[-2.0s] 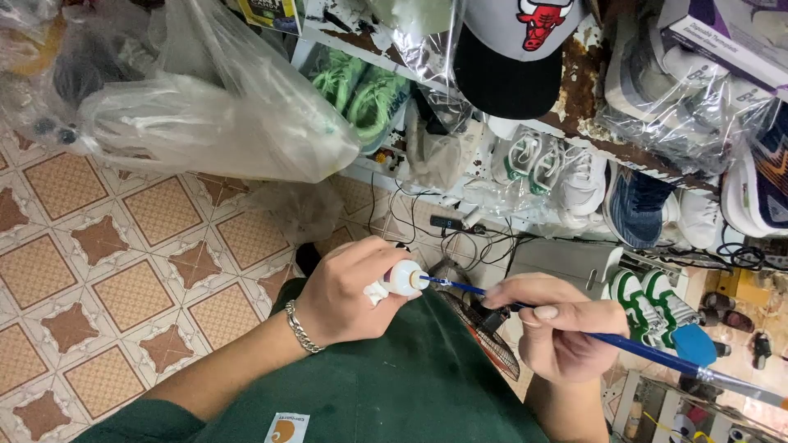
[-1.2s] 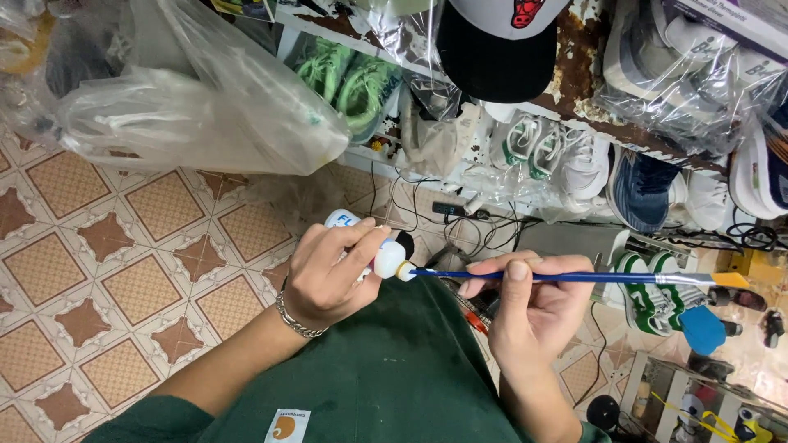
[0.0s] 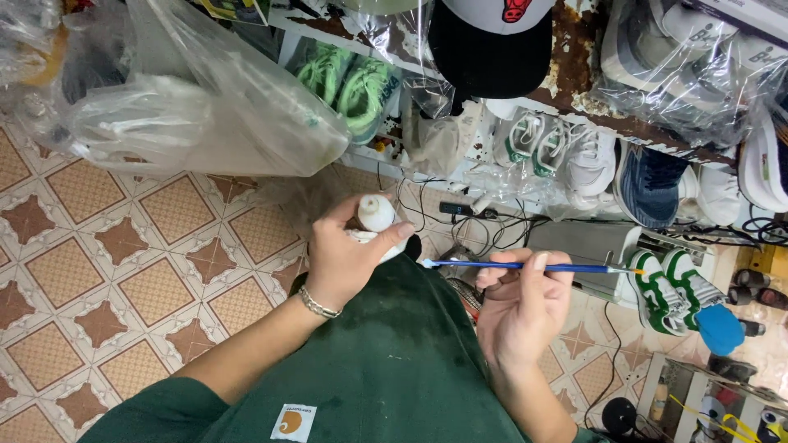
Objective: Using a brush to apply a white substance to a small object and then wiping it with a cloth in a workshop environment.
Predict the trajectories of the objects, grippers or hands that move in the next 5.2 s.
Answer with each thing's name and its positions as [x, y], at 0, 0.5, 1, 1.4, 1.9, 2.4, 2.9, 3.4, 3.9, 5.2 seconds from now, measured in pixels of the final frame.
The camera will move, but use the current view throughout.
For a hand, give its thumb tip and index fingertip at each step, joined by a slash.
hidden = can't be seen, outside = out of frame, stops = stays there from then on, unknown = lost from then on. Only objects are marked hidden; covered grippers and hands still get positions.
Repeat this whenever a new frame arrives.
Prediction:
small white plastic bottle: [378, 219] [393, 229] [389, 235] [385, 239] [380, 239] [378, 240] [388, 255] [384, 248] [385, 249] [384, 240]
blue-handled paintbrush: [532, 266] [499, 268] [519, 279] [525, 294] [534, 329] [573, 306] [548, 282] [527, 327] [579, 304] [496, 340]
white wiping cloth: [379, 247] [394, 286] [385, 292] [381, 294] [377, 294] [384, 280] [366, 268] [385, 293] [360, 263] [369, 260]
left hand: [407, 228]/[390, 199] [420, 220]/[408, 215] [417, 235]/[403, 225] [415, 237]/[399, 233] [394, 239]/[398, 231] [407, 261]/[398, 227] [419, 274]/[405, 234] [409, 265]/[408, 247] [408, 270]/[397, 223] [376, 243]/[391, 223]
right hand: [540, 258]/[533, 262] [485, 264]/[493, 261] [501, 277]/[515, 275] [497, 293]/[514, 296] [515, 331]/[517, 345] [557, 310]/[572, 313] [538, 283]/[559, 283] [495, 316]/[516, 341] [562, 303]/[591, 306] [440, 296]/[440, 302]

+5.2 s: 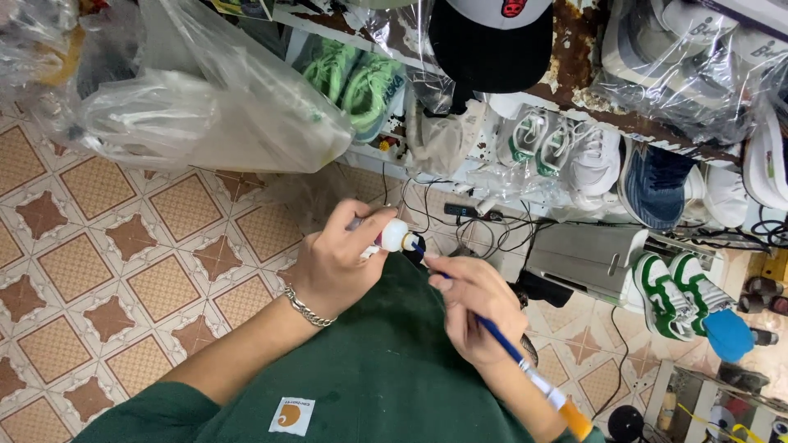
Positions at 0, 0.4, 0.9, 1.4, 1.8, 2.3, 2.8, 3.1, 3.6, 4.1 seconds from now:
blue-handled paintbrush: [492, 329] [541, 269] [550, 311] [561, 346] [515, 346] [538, 296] [487, 349] [495, 325] [501, 304] [472, 329]
left hand: [378, 235]/[392, 215] [389, 230]/[399, 219] [393, 223]/[400, 214] [397, 231]/[398, 211] [395, 228]/[399, 213] [395, 239]/[399, 223] [404, 250]/[403, 220] [400, 241]/[398, 217] [398, 241]/[403, 222] [390, 240]/[394, 223]
right hand: [438, 284]/[438, 291] [485, 250]/[494, 256] [510, 286]/[523, 294] [512, 309]/[536, 319] [464, 297]/[477, 303] [469, 276]/[474, 275] [446, 310]/[436, 302] [450, 278]/[442, 277] [442, 268]/[443, 269] [424, 276]/[415, 288]

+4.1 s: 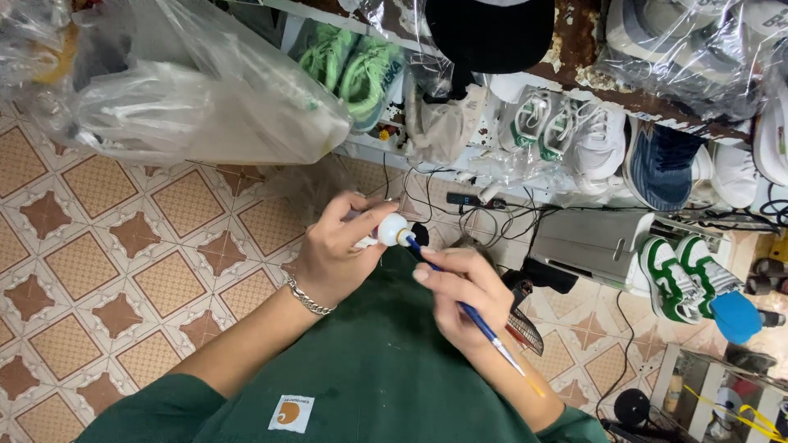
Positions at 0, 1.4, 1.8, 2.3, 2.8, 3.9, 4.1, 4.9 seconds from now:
small white plastic bottle: [388, 228] [389, 227] [399, 231] [410, 235] [416, 233] [423, 234] [423, 224] [593, 26]
blue-handled paintbrush: [474, 316] [568, 266] [593, 277] [603, 292] [597, 331] [611, 288] [626, 289] [672, 292]
white wiping cloth: [366, 242] [368, 240] [376, 244] [384, 247] [390, 244] [397, 242] [395, 234] [559, 105]
left hand: [390, 230]/[393, 212] [405, 241]/[396, 209] [423, 251]/[411, 210] [434, 256]/[422, 212] [421, 235]/[425, 210] [435, 246]/[434, 215] [444, 253]/[435, 203] [619, 52]/[600, 9]
right hand: [425, 264]/[415, 277] [517, 249]/[528, 268] [560, 262]/[574, 282] [571, 284]/[586, 298] [539, 302]/[544, 315] [577, 277]/[593, 298] [610, 283]/[626, 301] [671, 286]/[677, 301]

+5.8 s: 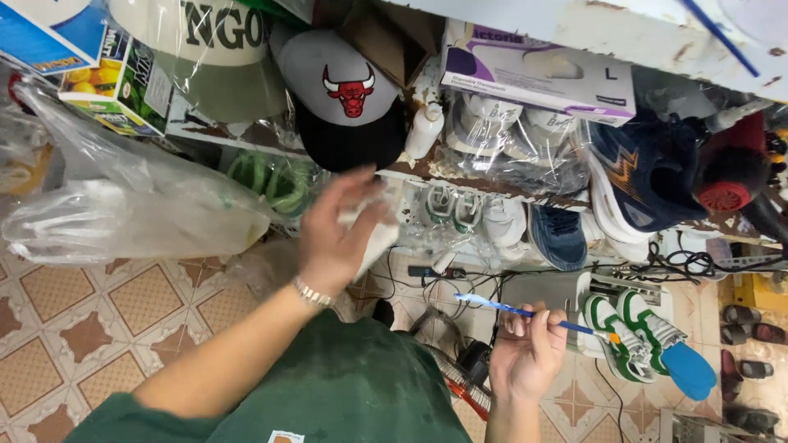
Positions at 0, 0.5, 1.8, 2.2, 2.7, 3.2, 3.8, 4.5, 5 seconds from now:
blue-handled paintbrush: [538, 317] [497, 295] [404, 315] [444, 313] [395, 320] [411, 313] [437, 317] [466, 323] [459, 327]
white wiping cloth: [376, 236] [343, 377] [321, 373] [300, 379] [327, 335] [344, 364] [356, 366] [345, 397] [355, 326]
left hand: [387, 203]/[374, 172] [340, 388]/[329, 382] [329, 358]/[339, 335] [307, 356]/[316, 349] [304, 306]/[332, 312] [350, 344]/[357, 335] [361, 343]/[372, 343] [359, 372]/[364, 363] [336, 302]/[355, 305]
right hand: [540, 312]/[547, 324] [497, 295]/[511, 297] [360, 326]/[372, 330] [427, 303]/[439, 315] [380, 323]/[395, 305] [378, 327]/[396, 303] [404, 322]/[412, 317] [462, 320]/[465, 313] [462, 315]/[461, 313]

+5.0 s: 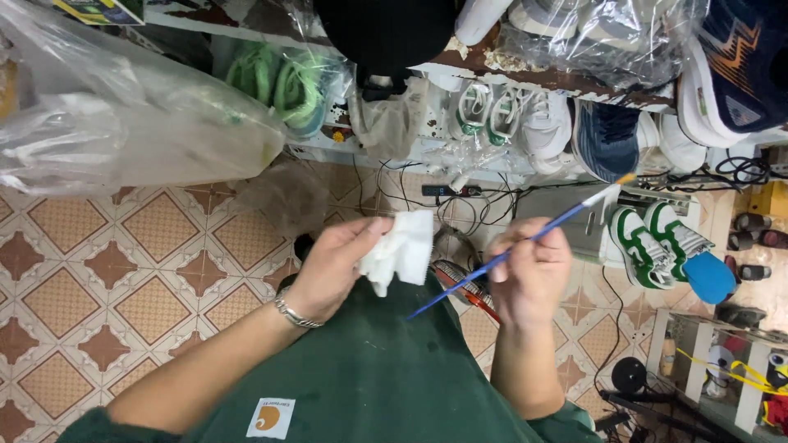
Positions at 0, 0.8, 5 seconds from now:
blue-handled paintbrush: [520, 247] [468, 232] hidden
white wiping cloth: [400, 250] [410, 288] hidden
left hand: [378, 225]/[397, 228] [419, 277]/[419, 258] unknown
right hand: [524, 235]/[521, 232] [430, 245]/[439, 233] unknown

